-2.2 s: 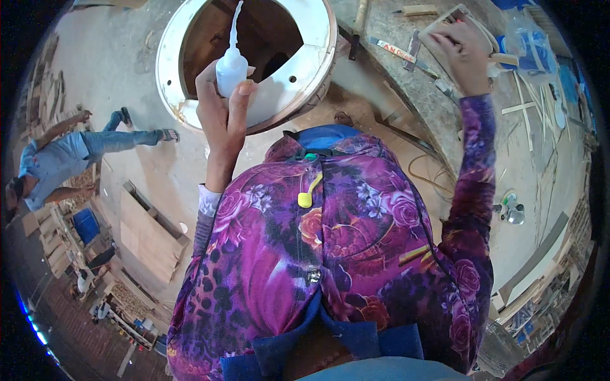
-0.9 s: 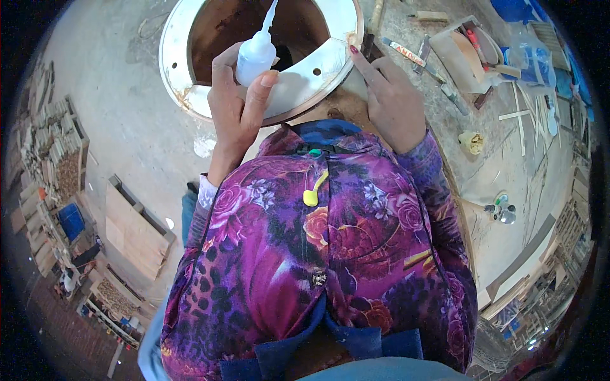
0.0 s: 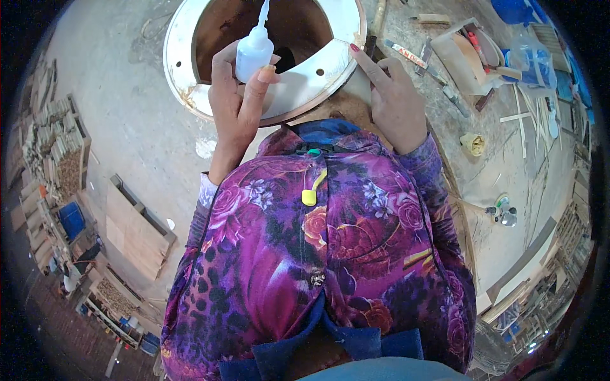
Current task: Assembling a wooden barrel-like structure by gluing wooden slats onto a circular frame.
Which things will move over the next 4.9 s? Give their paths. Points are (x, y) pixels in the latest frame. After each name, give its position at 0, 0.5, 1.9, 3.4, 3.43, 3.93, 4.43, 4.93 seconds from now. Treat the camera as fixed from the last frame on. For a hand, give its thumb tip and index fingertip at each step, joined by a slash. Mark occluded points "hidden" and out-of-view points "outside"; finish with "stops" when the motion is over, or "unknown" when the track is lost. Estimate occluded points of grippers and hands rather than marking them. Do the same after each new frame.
left hand: (266, 67)/(249, 46) (269, 68)/(251, 45) (270, 71)/(249, 45) (269, 71)/(247, 45) (269, 71)/(246, 44) (275, 74)/(253, 45) (274, 72)/(252, 45) (277, 77)/(252, 47)
right hand: (379, 85)/(355, 52) (386, 74)/(367, 44) (370, 63)/(345, 24) (377, 76)/(345, 46) (378, 76)/(347, 46) (377, 72)/(353, 35) (379, 76)/(353, 39) (373, 82)/(345, 49)

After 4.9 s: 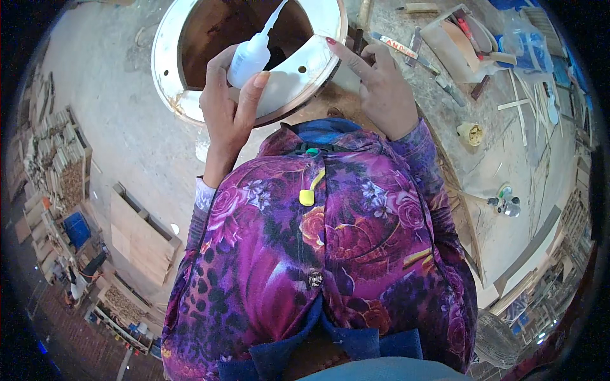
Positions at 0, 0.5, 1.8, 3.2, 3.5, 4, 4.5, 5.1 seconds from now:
white plastic glue bottle with long nozzle: (249, 61) (238, 61) (239, 61) (298, 57) (303, 59) (283, 49) (267, 47) (264, 43)
left hand: (266, 78)/(240, 50) (253, 71)/(230, 51) (251, 70)/(229, 49) (313, 77)/(296, 39) (317, 77)/(300, 36) (302, 69)/(284, 35) (282, 57)/(266, 36) (278, 56)/(265, 33)
right hand: (365, 77)/(334, 45) (471, 45)/(471, 41) (336, 45)/(334, 40) (330, 91)/(333, 45) (336, 87)/(332, 43) (344, 78)/(334, 38) (347, 78)/(327, 43) (351, 71)/(332, 40)

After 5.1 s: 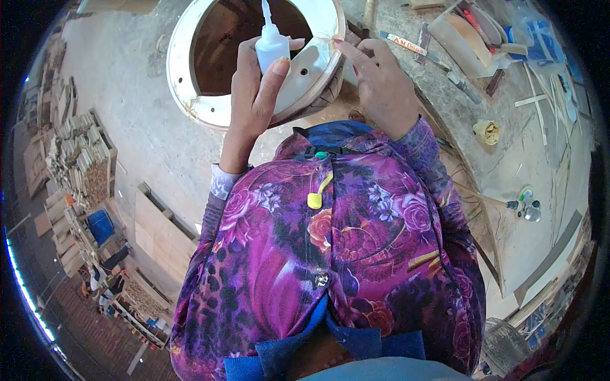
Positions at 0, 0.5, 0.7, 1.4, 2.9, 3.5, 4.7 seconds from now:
left hand: (286, 61)/(273, 39) (285, 60)/(276, 41) (288, 61)/(276, 41) (287, 60)/(275, 40) (274, 55)/(268, 39) stops

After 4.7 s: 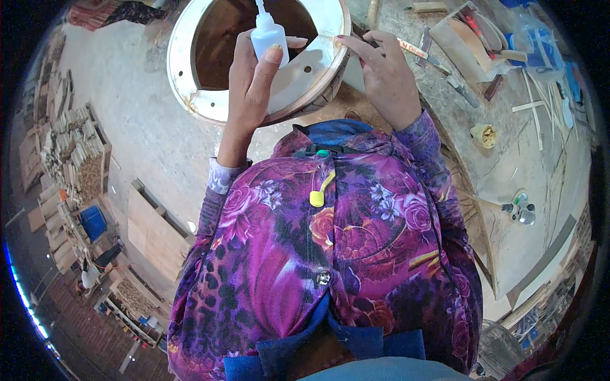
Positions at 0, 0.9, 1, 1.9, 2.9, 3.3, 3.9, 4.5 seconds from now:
right hand: (364, 62)/(342, 39) (364, 75)/(326, 50) (367, 73)/(330, 45) (364, 71)/(339, 41) (372, 76)/(331, 48) (362, 61)/(340, 31) (368, 76)/(348, 42) (362, 70)/(338, 38)

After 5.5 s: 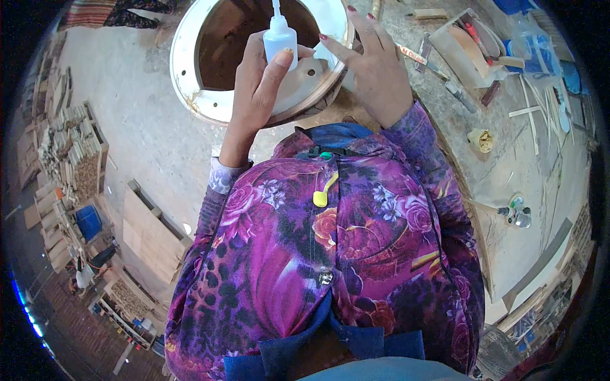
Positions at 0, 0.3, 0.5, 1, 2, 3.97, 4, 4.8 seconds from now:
white plastic glue bottle with long nozzle: (280, 42) (282, 43) (280, 42) (280, 42) (282, 43) (279, 41) (277, 40) (269, 51)
left hand: (289, 53)/(285, 36) (290, 53)/(286, 38) (289, 53)/(285, 38) (289, 52)/(284, 38) (290, 53)/(287, 40) (285, 50)/(284, 38) (285, 50)/(284, 38) (279, 62)/(261, 35)
right hand: (360, 57)/(323, 37) (358, 63)/(323, 43) (357, 57)/(323, 35) (362, 52)/(323, 29) (372, 63)/(332, 47) (364, 42)/(342, 8) (366, 36)/(343, 3) (377, 123)/(365, 102)

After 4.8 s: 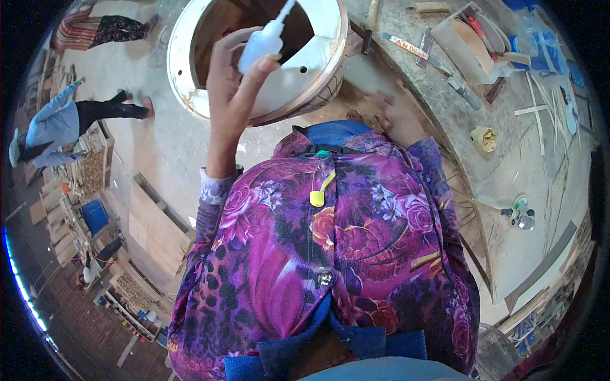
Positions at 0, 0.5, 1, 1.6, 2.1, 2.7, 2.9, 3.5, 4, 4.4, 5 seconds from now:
white plastic glue bottle with long nozzle: (261, 49) (255, 53) (266, 49) (270, 43) (271, 38) (271, 39) (262, 43) (245, 47) (243, 49) (264, 49) (264, 59)
left hand: (271, 59)/(254, 32) (270, 44)/(254, 37) (285, 42)/(262, 35) (292, 39)/(266, 31) (295, 34)/(269, 24) (298, 36)/(268, 27) (291, 38)/(262, 32) (269, 37)/(245, 36) (258, 36)/(241, 38) (281, 39)/(259, 37) (286, 51)/(260, 45)

